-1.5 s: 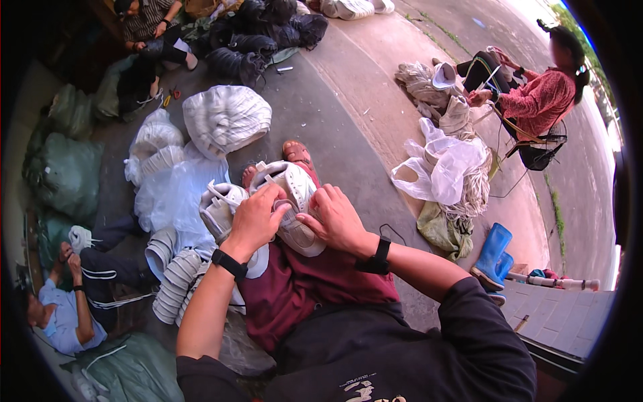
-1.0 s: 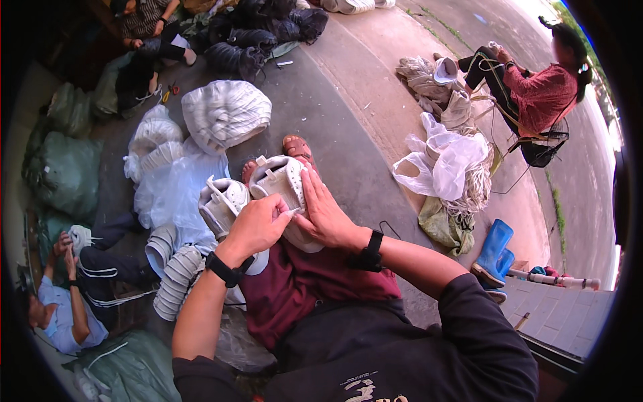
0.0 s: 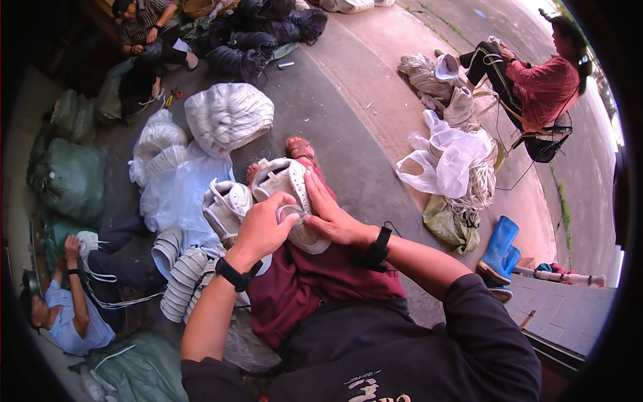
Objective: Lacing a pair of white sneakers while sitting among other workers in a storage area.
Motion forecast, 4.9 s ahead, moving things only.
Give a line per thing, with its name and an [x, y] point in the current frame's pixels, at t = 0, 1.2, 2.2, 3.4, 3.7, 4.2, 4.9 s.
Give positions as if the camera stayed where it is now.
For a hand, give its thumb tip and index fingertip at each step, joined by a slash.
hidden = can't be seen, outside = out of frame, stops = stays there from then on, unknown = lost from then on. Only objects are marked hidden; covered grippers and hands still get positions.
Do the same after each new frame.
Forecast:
white sneaker: [289, 201] [296, 204] [292, 207] [302, 200] [303, 203] [300, 211] [295, 210]
white shoelace: [292, 209] [243, 224] [301, 310] [228, 248] [211, 264] [193, 283] [188, 295]
left hand: [296, 212]/[291, 203] [201, 241]/[207, 238] [267, 240]/[262, 236] [156, 280]/[155, 279] [130, 308]/[129, 308] [107, 334]/[107, 336] [98, 359]/[95, 355]
right hand: [309, 218]/[310, 170] [316, 220]/[310, 172] [305, 248]/[290, 215] [299, 206]/[309, 162] [292, 215]/[299, 170] [276, 235]/[279, 194] unknown

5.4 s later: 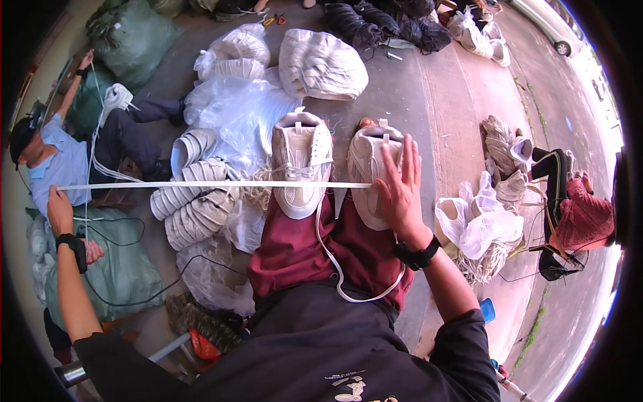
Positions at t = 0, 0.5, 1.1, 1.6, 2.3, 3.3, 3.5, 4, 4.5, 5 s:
white shoelace: [226, 184] [259, 201] [369, 259] [391, 256] [406, 262] [373, 263] [370, 262] [369, 263] [363, 265] [364, 264]
left hand: [60, 187]/[58, 186] [90, 147]/[94, 148] [375, 181]/[367, 188] [382, 180]/[375, 188] [393, 182]/[384, 186] [392, 185]/[385, 185] [392, 181]/[385, 179] [386, 184]/[399, 161] [381, 188]/[389, 174] [379, 184]/[381, 172]
right hand: [383, 178]/[396, 146] [371, 231]/[377, 225] [394, 376]/[392, 358] [443, 355]/[438, 341] [478, 358]/[458, 347] [421, 170]/[444, 139] [408, 162]/[435, 139] [400, 167]/[429, 143] unknown

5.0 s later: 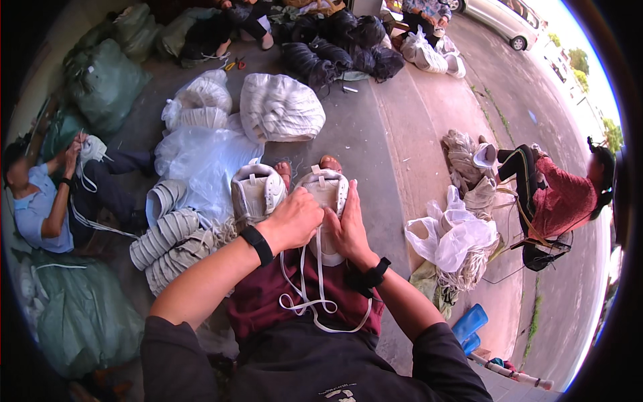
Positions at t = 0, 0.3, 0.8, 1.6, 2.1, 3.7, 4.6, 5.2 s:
left hand: [318, 227]/[317, 217] [313, 225]/[312, 215] [309, 217]/[304, 216] [314, 225]/[308, 224] [331, 209]/[324, 208] [323, 227]/[324, 237] [324, 226]/[322, 236] [319, 230]/[319, 237]
right hand: [330, 207]/[357, 180] [327, 205]/[354, 178] [323, 209]/[350, 180] [325, 215]/[354, 185] [336, 211]/[364, 184] [340, 214]/[336, 207] [347, 193]/[341, 171] [338, 213]/[339, 201]

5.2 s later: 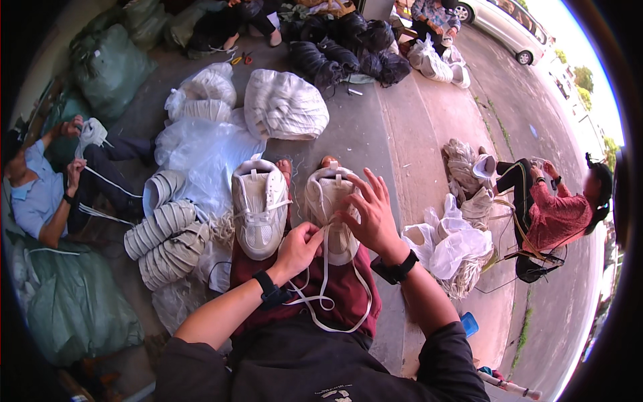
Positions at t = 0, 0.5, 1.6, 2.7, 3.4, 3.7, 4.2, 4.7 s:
white shoelace: [320, 294] [321, 295] [319, 294] [337, 218] [332, 227] [323, 241] [359, 197] [362, 197]
left hand: [326, 229]/[325, 235] [320, 228]/[323, 233] [323, 223]/[324, 234] [316, 224]/[316, 236] [321, 224]/[323, 235] [319, 222]/[324, 233] [313, 218]/[318, 234] [327, 229]/[317, 237]
right hand: [346, 212]/[349, 200] [348, 215]/[352, 211] [343, 208]/[355, 210] [480, 153]/[472, 161] [370, 208]/[371, 203] [342, 225]/[348, 221] [405, 152]/[411, 170] [421, 151]/[416, 162]

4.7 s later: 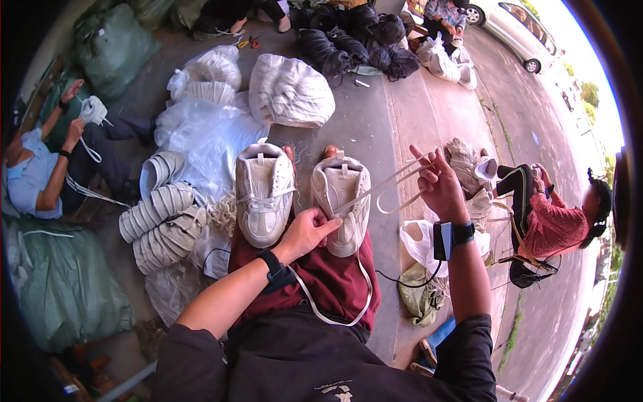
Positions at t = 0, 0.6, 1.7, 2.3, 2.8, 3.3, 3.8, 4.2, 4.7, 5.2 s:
white sneaker: [341, 204] [343, 204] [345, 202] [354, 203] [354, 203] [354, 203] [350, 202] [348, 201] [354, 200] [356, 205]
white shoelace: [380, 188] [384, 184] [372, 262] [365, 267] [381, 232] [326, 198] [346, 204] [351, 202] [349, 203] [301, 188]
left hand: [343, 219]/[330, 226] [351, 224]/[328, 224] [353, 194]/[339, 199] [378, 224]/[377, 230] [470, 370]/[497, 305] [132, 130]/[149, 122] [336, 214]/[336, 193] [341, 191]/[332, 189] [315, 200]/[299, 192] [185, 143]/[177, 141]
right hand: [442, 147]/[437, 157] [448, 132]/[445, 140] [418, 257]/[409, 279] [367, 299]/[361, 292] [357, 326]/[352, 318] [367, 318]/[368, 302] [377, 216]/[399, 186] [371, 202]/[392, 175] [384, 203]/[402, 178] unknown

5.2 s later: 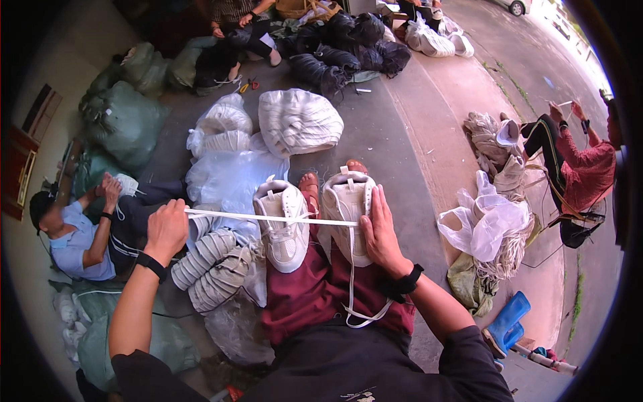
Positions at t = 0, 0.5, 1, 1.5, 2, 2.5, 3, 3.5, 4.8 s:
white sneaker: [350, 220] [352, 225] [347, 226] [342, 228] [342, 229] [341, 230] [341, 231] [343, 231] [350, 218]
white shoelace: [286, 220] [236, 236] [223, 245] [228, 248] [215, 262] [207, 262] [205, 263] [207, 258] [261, 245]
left hand: [189, 209]/[184, 209] [103, 236]/[100, 237] [86, 247]/[85, 250] [103, 253]/[107, 248] [107, 265]/[108, 262] [101, 272]/[102, 277] [97, 273]/[94, 273] [95, 268]/[94, 268] [134, 251]/[131, 255]

